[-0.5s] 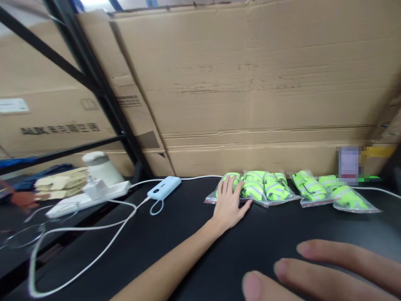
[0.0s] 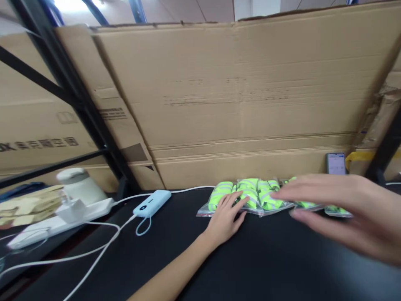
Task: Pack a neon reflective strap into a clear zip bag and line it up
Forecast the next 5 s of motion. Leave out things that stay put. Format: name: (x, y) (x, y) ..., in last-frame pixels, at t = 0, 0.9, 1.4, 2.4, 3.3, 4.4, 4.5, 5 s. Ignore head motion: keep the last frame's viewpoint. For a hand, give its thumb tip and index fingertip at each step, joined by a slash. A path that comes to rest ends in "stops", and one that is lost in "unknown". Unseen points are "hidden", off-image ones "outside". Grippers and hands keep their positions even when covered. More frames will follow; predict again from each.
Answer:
left hand: (244, 211)/(251, 199) (256, 213)/(260, 202) (253, 210)/(256, 211) (255, 214)/(258, 217) stops
right hand: (299, 215)/(275, 202) (288, 210)/(282, 209) (287, 212)/(284, 215) (290, 212)/(285, 214) (290, 212)/(287, 215) (286, 216)/(282, 217) stops

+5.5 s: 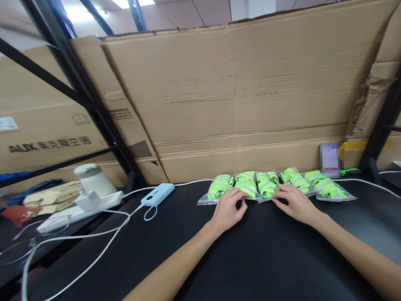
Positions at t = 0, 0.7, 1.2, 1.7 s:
left hand: (243, 200)/(250, 199) (247, 198)/(252, 200) (262, 211)/(263, 208) (261, 210)/(262, 213)
right hand: (275, 198)/(273, 202) (273, 202)/(272, 207) (272, 206)/(270, 211) (269, 207)/(268, 213)

